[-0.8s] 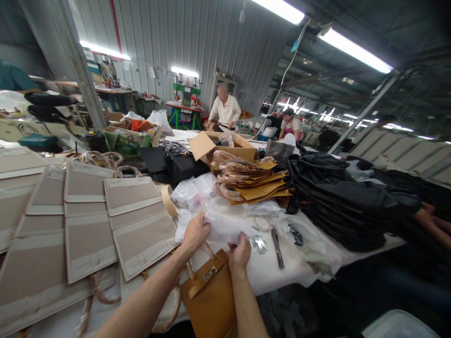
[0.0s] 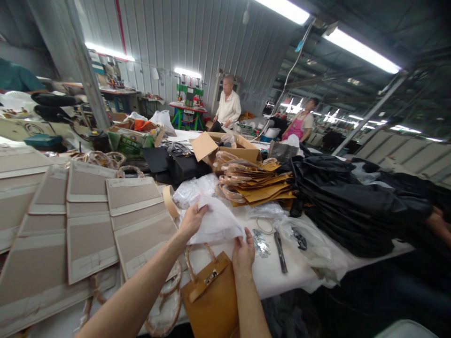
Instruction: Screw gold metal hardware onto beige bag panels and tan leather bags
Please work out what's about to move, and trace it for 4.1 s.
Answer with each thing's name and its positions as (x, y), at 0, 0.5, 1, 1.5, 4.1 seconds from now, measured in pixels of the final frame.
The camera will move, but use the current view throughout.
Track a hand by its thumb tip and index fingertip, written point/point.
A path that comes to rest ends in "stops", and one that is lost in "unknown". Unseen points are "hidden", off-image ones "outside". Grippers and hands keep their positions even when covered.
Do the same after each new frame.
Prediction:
white tissue paper sheet: (220, 222) (226, 212) (233, 209) (217, 204) (132, 269)
left hand: (209, 206)/(209, 210) (215, 199)/(215, 203) (227, 211)/(229, 212) (205, 184)/(205, 186) (118, 257)/(119, 257)
right hand: (239, 234)/(244, 229) (234, 230)/(246, 227) (226, 225)/(233, 224) (227, 232)/(227, 228) unknown

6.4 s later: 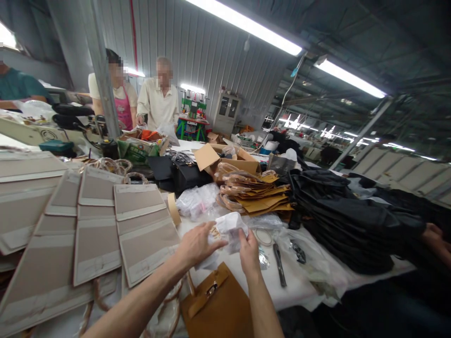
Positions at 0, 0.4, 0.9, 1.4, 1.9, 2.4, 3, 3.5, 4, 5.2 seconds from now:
white tissue paper sheet: hidden hidden hidden hidden hidden hidden hidden (150, 188) (141, 199) hidden
white tissue paper sheet: (230, 230) (227, 227) (222, 229) (214, 226) (214, 221) (213, 218) (213, 196) (188, 150) (174, 144) (224, 215)
left hand: (226, 242)/(217, 226) (220, 218)/(218, 223) (205, 221)/(213, 220) (193, 209)/(201, 208) (193, 203)/(200, 201) (192, 196)/(198, 191) (180, 176)/(181, 178) (143, 167)/(145, 170) (133, 180)/(140, 184) (188, 219)/(195, 213)
right hand: (240, 228)/(237, 227) (236, 224)/(233, 226) (236, 233)/(237, 229) (242, 222)/(240, 219) (245, 216)/(243, 212) (245, 211)/(243, 207) (241, 223)/(244, 218) (222, 228)/(222, 227) (234, 219)/(233, 219) (252, 226)/(256, 217)

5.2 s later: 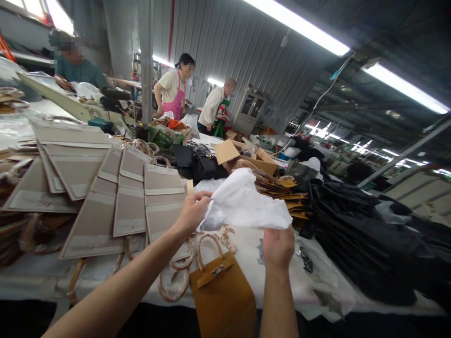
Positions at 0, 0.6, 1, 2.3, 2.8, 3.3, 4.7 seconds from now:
white tissue paper sheet: (243, 205) (218, 235) (228, 236) (229, 242) (244, 249) (270, 282) hidden
tan leather bag panel with handle: (223, 299) (223, 299) (223, 299) (223, 299) (223, 299) (223, 299) (235, 297)
left hand: (211, 201)/(217, 198) (227, 209)/(226, 212) (231, 240)/(227, 229) (222, 234)/(230, 222) (234, 232)/(229, 201) (272, 291)/(276, 250) (218, 275)/(220, 274)

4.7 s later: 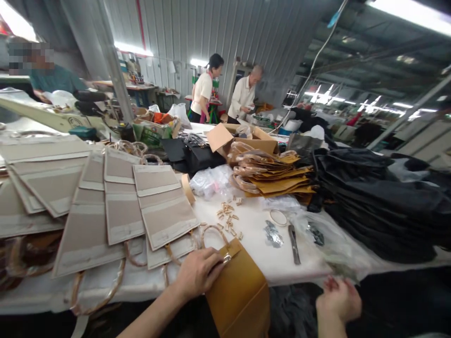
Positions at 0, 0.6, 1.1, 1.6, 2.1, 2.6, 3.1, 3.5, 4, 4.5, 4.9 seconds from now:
tan leather bag panel with handle: (238, 291) (225, 285) (225, 285) (225, 285) (225, 285) (231, 310) (228, 281) (232, 282) (236, 280) (224, 273) (212, 269)
bunch of gold metal hardware: (228, 219) (228, 219) (228, 212) (235, 207) stops
small gold metal fitting: hidden hidden hidden hidden (244, 217) (243, 219) (253, 223) (254, 229) (251, 228) (239, 232) (229, 231)
left hand: (223, 267)/(226, 265) (198, 224)/(202, 221) (219, 221)/(217, 220) (227, 217)/(232, 210) (211, 246)/(201, 240) (211, 235)/(210, 235) (218, 204)/(217, 203) (220, 231)/(217, 218) (213, 237)/(213, 239) (212, 222)/(216, 218) (212, 225)/(217, 223)
right hand: (331, 265)/(336, 266) (235, 234)/(239, 220) (227, 220)/(236, 211) (237, 210)/(241, 207) (251, 214)/(249, 215) (243, 220)/(243, 220) (256, 221)/(255, 221) (255, 229)/(254, 226) (255, 234)/(254, 229) (244, 235)/(237, 232) (230, 236)/(227, 231)

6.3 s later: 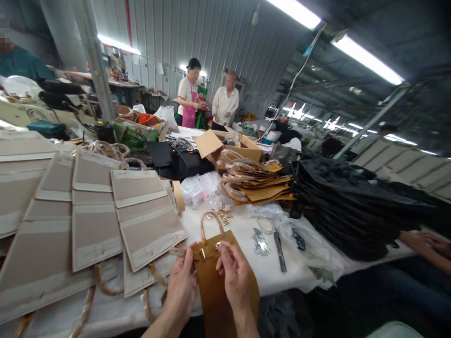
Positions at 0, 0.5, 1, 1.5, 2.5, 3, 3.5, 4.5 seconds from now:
tan leather bag panel with handle: (220, 286) (207, 289) (208, 297) (211, 307) (210, 306) (209, 300) stops
small gold metal fitting: (202, 254) (180, 270) (181, 268) hidden hidden hidden hidden hidden
small gold metal fitting: hidden hidden (211, 214) (218, 249) (215, 242) (217, 240) (218, 240) (211, 240)
left hand: (194, 248)/(197, 244) (169, 267)/(169, 259) (178, 265)/(174, 252) (196, 259)/(200, 251) (209, 242)/(197, 242) (216, 235)/(210, 239) (219, 236)/(212, 240) unknown
right hand: (226, 247)/(221, 242) (211, 222)/(208, 217) (211, 218)/(208, 216) (222, 247)/(222, 249) (216, 243)/(215, 243) (221, 244)/(220, 243) (220, 245)/(219, 246) (215, 243)/(211, 240)

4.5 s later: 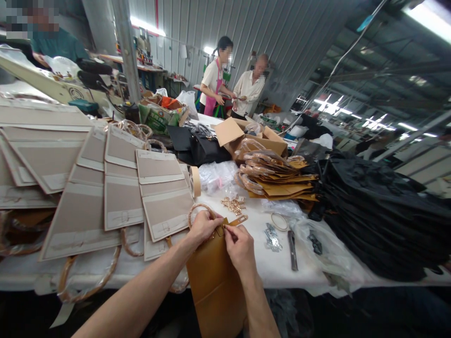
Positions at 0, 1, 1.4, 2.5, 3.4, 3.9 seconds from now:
tan leather bag panel with handle: (216, 280) (278, 310) (264, 292) (240, 285) (223, 254) hidden
right hand: (228, 229)/(224, 226) (288, 242)/(260, 235) (314, 246)/(261, 228) (269, 248)/(270, 238) (303, 242)/(297, 238) (281, 245)/(282, 244)

